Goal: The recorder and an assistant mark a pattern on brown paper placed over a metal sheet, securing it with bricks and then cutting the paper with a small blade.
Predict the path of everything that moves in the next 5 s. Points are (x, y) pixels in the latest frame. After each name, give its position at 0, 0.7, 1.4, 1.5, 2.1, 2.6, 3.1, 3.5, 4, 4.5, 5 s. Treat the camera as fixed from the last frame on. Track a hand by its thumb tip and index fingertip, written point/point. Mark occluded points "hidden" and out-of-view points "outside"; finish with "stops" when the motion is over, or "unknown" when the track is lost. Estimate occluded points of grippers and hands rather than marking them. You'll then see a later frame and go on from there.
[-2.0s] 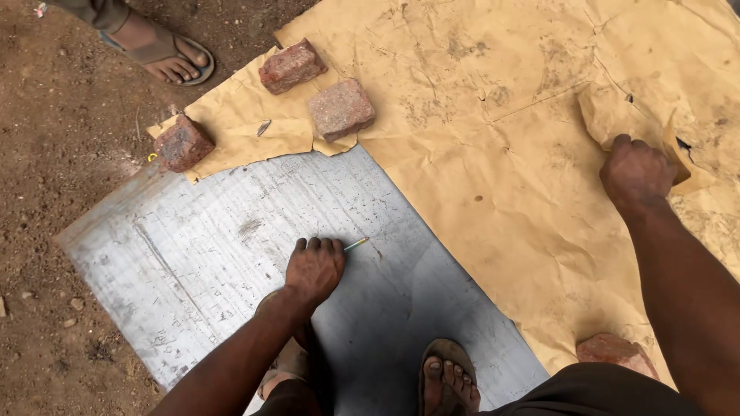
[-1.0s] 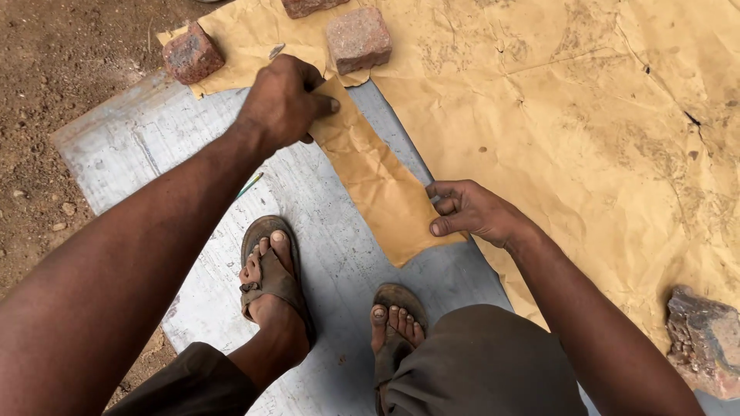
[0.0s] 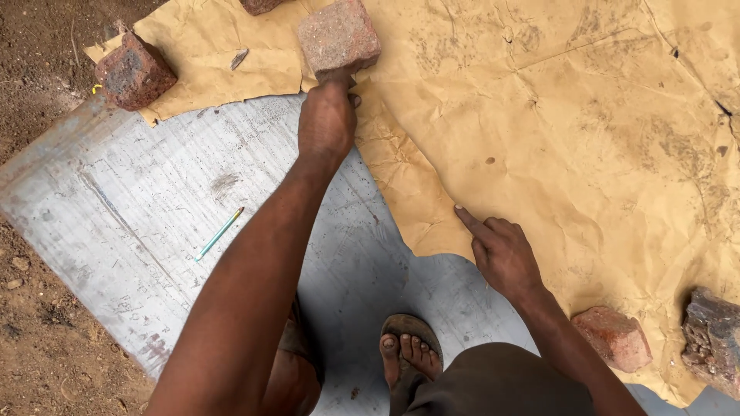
brown paper strip: (405, 185) (395, 186) (392, 240) (397, 256) (364, 238) (364, 238) (364, 238) (364, 238) (364, 238) (371, 245) (372, 169)
small reddish brick piece: (612, 339) (612, 339) (612, 339) (612, 339) (616, 299) (631, 202) (434, 90) (441, 106) (433, 100) stops
left hand: (353, 94)/(350, 89) (351, 99)/(338, 92) (390, 134)/(375, 128) (455, 126)/(441, 99) (510, 182)/(511, 129) (493, 247)/(505, 206) (484, 263)/(504, 237) (486, 269)/(502, 235) (461, 227)/(450, 223) (334, 192)/(306, 174) (328, 86)/(328, 86)
right hand: (475, 239)/(459, 208) (467, 248)/(450, 220) (463, 292)/(449, 260) (468, 294)/(453, 261) (587, 316)/(640, 278) (592, 239)/(655, 183) (425, 125)/(445, 58) (433, 141)/(454, 70) (501, 166)/(502, 161) (401, 265)/(419, 233) (402, 200)/(404, 174)

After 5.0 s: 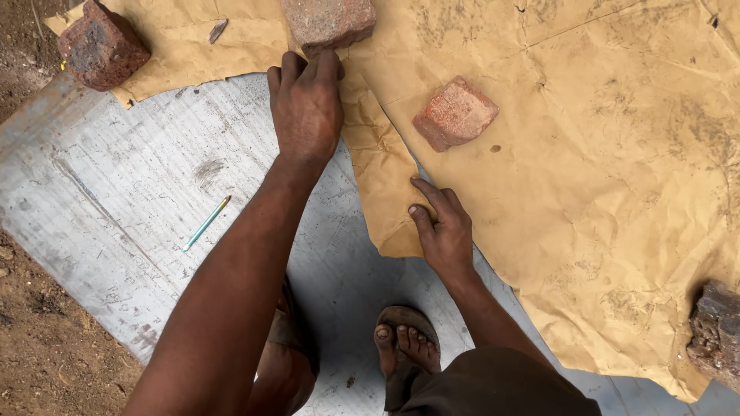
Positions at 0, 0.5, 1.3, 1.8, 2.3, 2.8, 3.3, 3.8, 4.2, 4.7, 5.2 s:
brown paper strip: (379, 168) (383, 176) (386, 174) (386, 173) (383, 172) (382, 175) (375, 174) (376, 153) (371, 146) (343, 113) (348, 112)
left hand: (332, 77)/(332, 77) (377, 126)/(345, 84) (387, 127)/(350, 79) (388, 125)/(350, 79) (386, 125)/(348, 76) (387, 124)/(347, 76) (381, 123)/(357, 88) (402, 157)/(359, 91) (391, 150)/(353, 88) (420, 188)/(379, 125) (423, 191)/(384, 127)
right hand: (410, 207)/(414, 178) (409, 201)/(410, 175) (411, 201)/(410, 175) (411, 200)/(410, 175) (411, 203)/(413, 178) (422, 206)/(416, 183) (435, 231)/(416, 210) (442, 244)/(435, 220) (450, 257)/(443, 234) (449, 258)/(447, 234) (432, 251)/(438, 228)

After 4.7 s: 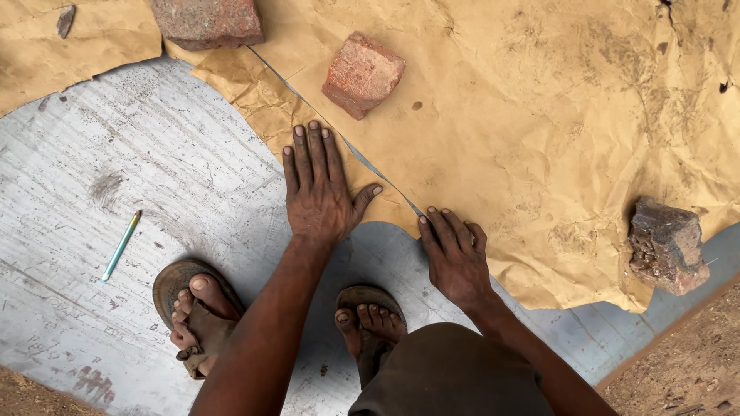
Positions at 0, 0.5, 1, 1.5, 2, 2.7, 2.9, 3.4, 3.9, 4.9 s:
brown paper strip: (289, 125) (294, 123) (291, 127) (303, 129) (327, 152) (322, 160) (323, 162) (328, 161) (319, 155) (335, 171)
left hand: (381, 183)/(323, 131) (386, 185)/(329, 130) (367, 182)/(330, 131) (370, 186)/(335, 132) (322, 173)/(321, 128) (315, 198)/(308, 133) (314, 200)/(311, 129) (332, 203)/(313, 134) (365, 212)/(336, 137) (357, 193)/(317, 136)
right hand: (433, 243)/(425, 220) (415, 240)/(414, 216) (418, 240)/(414, 216) (417, 241)/(410, 215) (428, 236)/(410, 210) (432, 232)/(411, 214) (434, 232)/(410, 214) (433, 233)/(410, 214) (429, 237)/(414, 217) (418, 224)/(426, 203)

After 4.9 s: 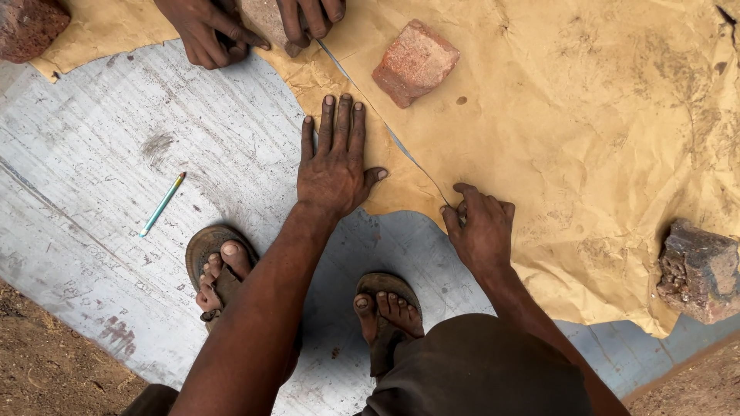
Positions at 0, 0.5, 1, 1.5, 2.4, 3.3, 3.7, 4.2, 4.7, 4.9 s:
small reddish brick piece: (415, 62) (415, 62) (415, 62) (415, 62) (415, 62) (395, 93) (428, 201) (341, 276) (337, 267) (337, 267)
left hand: (391, 171)/(358, 106) (398, 178)/(358, 111) (396, 174)/(358, 110) (396, 175)/(358, 113) (403, 183)/(358, 111) stops
right hand: (445, 210)/(456, 190) (442, 212)/(454, 191) (444, 210)/(455, 189) (443, 211)/(454, 190) (400, 121)/(450, 38) (383, 124)/(415, 57) (423, 231)/(431, 166) (354, 300)/(333, 258) (389, 239)/(405, 190) (383, 245)/(400, 195)

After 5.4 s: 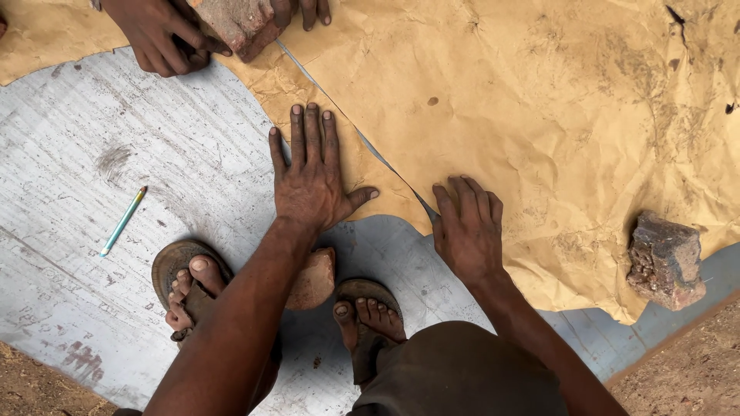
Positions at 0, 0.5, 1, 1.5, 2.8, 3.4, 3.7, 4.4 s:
brown paper strip: (349, 150) (341, 151) (340, 155) hidden (345, 162) (365, 165) stops
small reddish brick piece: (311, 278) (311, 278) (311, 278) (311, 278) (311, 278) (311, 278) (311, 278) (331, 298)
right hand: (443, 215)/(438, 186) (428, 212)/(427, 192) (434, 213)/(427, 202) (437, 214)/(430, 205) (432, 218)/(425, 206) (430, 218)/(424, 204) (391, 248)/(396, 215) (345, 317)/(331, 270)

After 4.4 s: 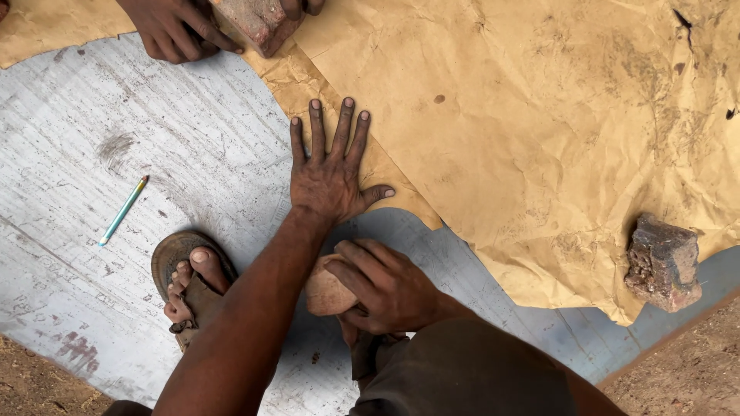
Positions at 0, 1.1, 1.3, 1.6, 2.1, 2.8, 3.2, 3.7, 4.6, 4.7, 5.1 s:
small reddish brick piece: (331, 287) (436, 176) (433, 175) (449, 145) stops
dark grey rough stone: (663, 262) (663, 262) (663, 262) (663, 262) (663, 262) (724, 217) (690, 122) (640, 7) (707, 195) (707, 205) (705, 206)
left hand: (397, 190)/(366, 111) (402, 190)/(374, 109) (402, 188)/(375, 111) (400, 175)/(377, 112) (446, 144)/(436, 83) (509, 229)/(529, 174) (496, 252)/(520, 198) (490, 264)/(515, 213) (490, 266)/(518, 215) (489, 266)/(516, 215) (483, 272)/(516, 225)
right hand: (343, 306)/(331, 259) (450, 204)/(440, 154) (448, 208)/(437, 152) (434, 189)/(436, 124) (598, 191)/(655, 162) (666, 232)/outside (592, 119)/(693, 74) (557, 11)/outside (656, 179)/(734, 171) (655, 190)/(733, 181) (655, 197)/(737, 186)

